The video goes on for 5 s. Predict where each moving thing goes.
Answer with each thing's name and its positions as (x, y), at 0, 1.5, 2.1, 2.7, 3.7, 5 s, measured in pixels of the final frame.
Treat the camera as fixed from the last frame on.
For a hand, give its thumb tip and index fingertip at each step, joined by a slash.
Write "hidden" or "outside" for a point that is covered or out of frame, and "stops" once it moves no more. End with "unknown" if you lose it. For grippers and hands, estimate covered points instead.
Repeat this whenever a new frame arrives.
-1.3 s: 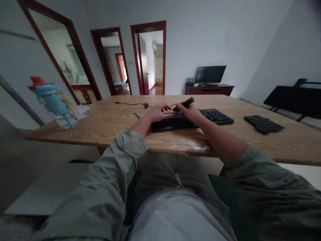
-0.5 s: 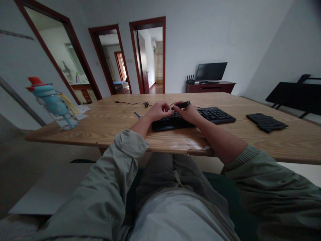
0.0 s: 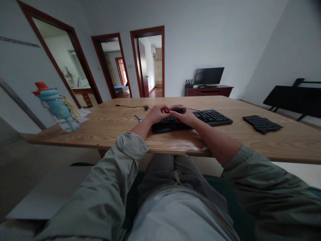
black screwdriver: (180, 110) (185, 109) (179, 115) (180, 114) (185, 104) (185, 104)
left hand: (171, 114)/(169, 112) (147, 118)/(147, 117) stops
right hand: (169, 112)/(169, 112) (186, 113)/(184, 109) (180, 116)/(181, 115) (178, 114)/(181, 115) (184, 106)/(185, 107) (181, 110)/(181, 109)

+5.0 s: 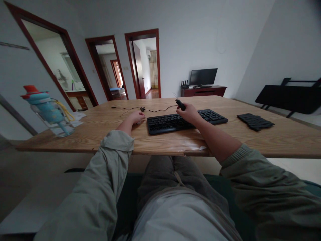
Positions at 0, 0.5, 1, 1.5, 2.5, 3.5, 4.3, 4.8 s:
black screwdriver: (181, 105) (181, 105) (182, 105) (181, 106) (175, 115) stops
right hand: (178, 111)/(177, 110) (179, 109)/(180, 110) (180, 109)/(180, 110) (180, 109)/(180, 110) (175, 115)/(177, 114) stops

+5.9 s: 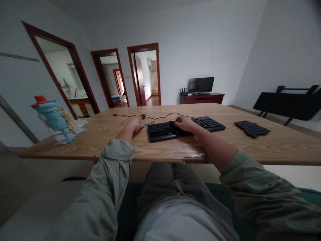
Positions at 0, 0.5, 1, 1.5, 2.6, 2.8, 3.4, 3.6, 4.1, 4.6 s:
small blue screwdriver: (146, 124) (145, 122) (144, 119) (143, 116) (139, 114) (139, 116) (139, 121) (139, 121) (136, 123) (138, 121)

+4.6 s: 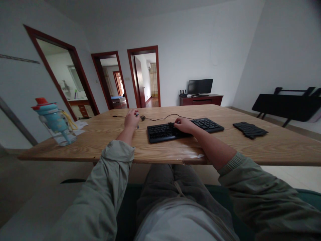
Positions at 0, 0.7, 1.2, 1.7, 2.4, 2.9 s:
left hand: (138, 116)/(139, 111) (137, 116)/(137, 110) (137, 115)/(138, 111) (137, 112)/(138, 111) (139, 116)/(138, 113) (141, 125)/(143, 123)

